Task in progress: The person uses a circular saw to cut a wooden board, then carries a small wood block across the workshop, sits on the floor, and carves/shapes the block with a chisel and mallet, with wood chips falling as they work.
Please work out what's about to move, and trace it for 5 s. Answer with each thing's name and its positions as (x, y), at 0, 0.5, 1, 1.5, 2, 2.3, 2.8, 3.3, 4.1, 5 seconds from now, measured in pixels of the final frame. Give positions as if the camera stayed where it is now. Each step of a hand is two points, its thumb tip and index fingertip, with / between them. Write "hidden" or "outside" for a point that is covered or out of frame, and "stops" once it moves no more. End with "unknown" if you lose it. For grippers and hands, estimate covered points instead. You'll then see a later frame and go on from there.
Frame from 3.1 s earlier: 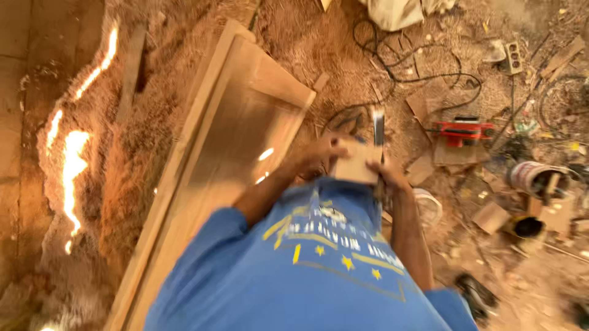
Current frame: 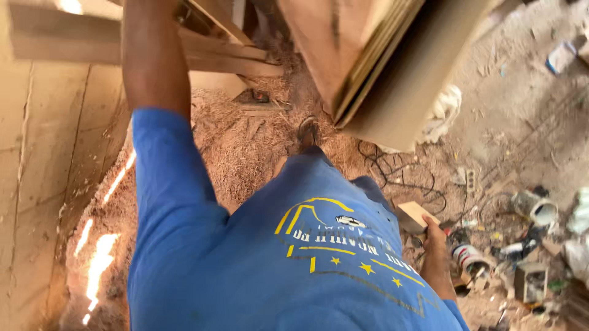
small light wood block: (414, 217) (436, 241) (460, 279) (415, 308) (403, 325) outside outside outside outside outside
metal chisel: (445, 226) (456, 243) (475, 279) (427, 310) (413, 328) outside outside outside outside outside
low weathered wooden plank bench: hidden (193, 99) (266, 167) (302, 210) (415, 238) (397, 242) (378, 265) (341, 307) (309, 307) (321, 279)
right hand: (420, 203)/(420, 207) (443, 229)/(440, 227) (459, 261)/(456, 261) (416, 297)/(411, 305) (406, 313)/(401, 318) outside outside outside outside outside

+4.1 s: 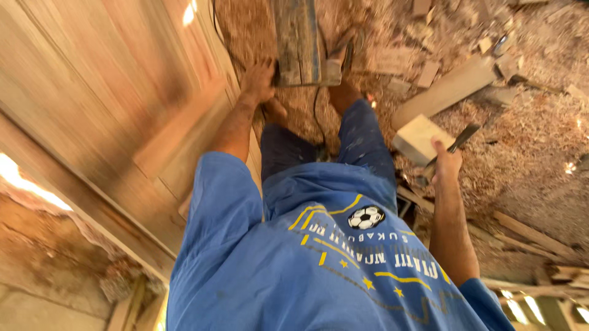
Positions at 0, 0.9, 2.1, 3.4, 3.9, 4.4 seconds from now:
small light wood block: (421, 140) (343, 104) outside hidden outside outside
metal chisel: (456, 145) (376, 98) outside hidden hidden outside
low weathered wooden plank bench: (299, 41) outside stops
left hand: (278, 87)/(279, 46) (294, 85)/(291, 86) outside unknown
right hand: (435, 137)/(438, 135) (352, 96)/(360, 95) outside outside (293, 9)/outside outside

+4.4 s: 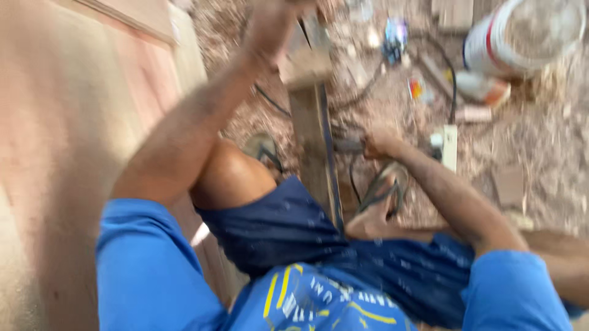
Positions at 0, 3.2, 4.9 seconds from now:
metal chisel: (311, 26) outside (292, 28)
dark mallet with wooden handle: (350, 145) (443, 97) (443, 23)
left hand: outside/(289, 8) (309, 1)/outside (324, 19)/(320, 25)
right hand: (357, 150)/(360, 141) (403, 122)/(403, 112) (414, 21)/(419, 34)

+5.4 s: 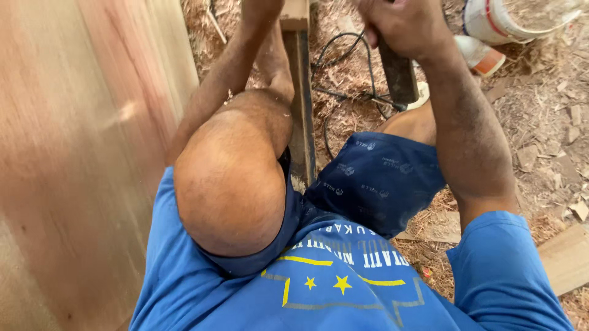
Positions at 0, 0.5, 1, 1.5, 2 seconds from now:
dark mallet with wooden handle: (396, 55) (408, 3) outside outside (340, 32)
right hand: outside/(367, 24) outside outside outside outside/(325, 2)

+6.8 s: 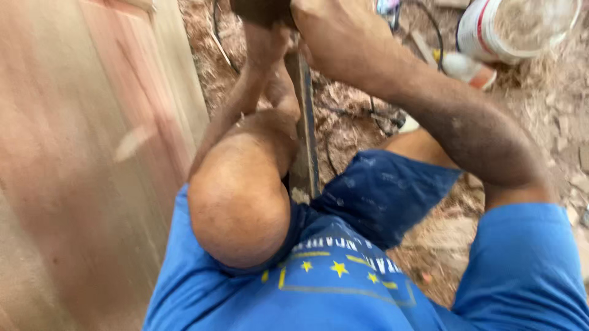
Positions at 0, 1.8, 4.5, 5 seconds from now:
dark mallet with wooden handle: (269, 13) (290, 13) outside (345, 2)
left hand: (288, 7)/(295, 12) (300, 23)/(302, 17) outside outside
right hand: (298, 22)/(291, 6) (318, 37)/(320, 18) outside unknown

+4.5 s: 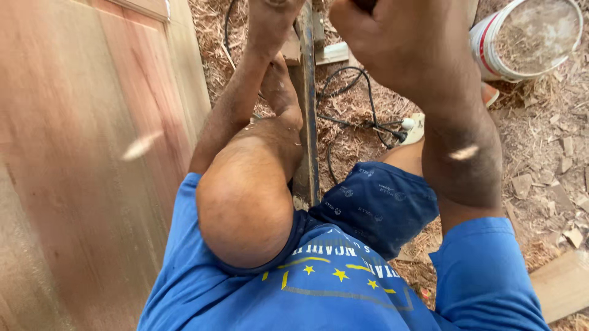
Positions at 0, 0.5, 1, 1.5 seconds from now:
metal chisel: hidden outside (286, 20) (244, 7)
dark mallet with wooden handle: (361, 6) (346, 19) (337, 27) (371, 40)
left hand: outside outside (312, 15)/(304, 9) outside

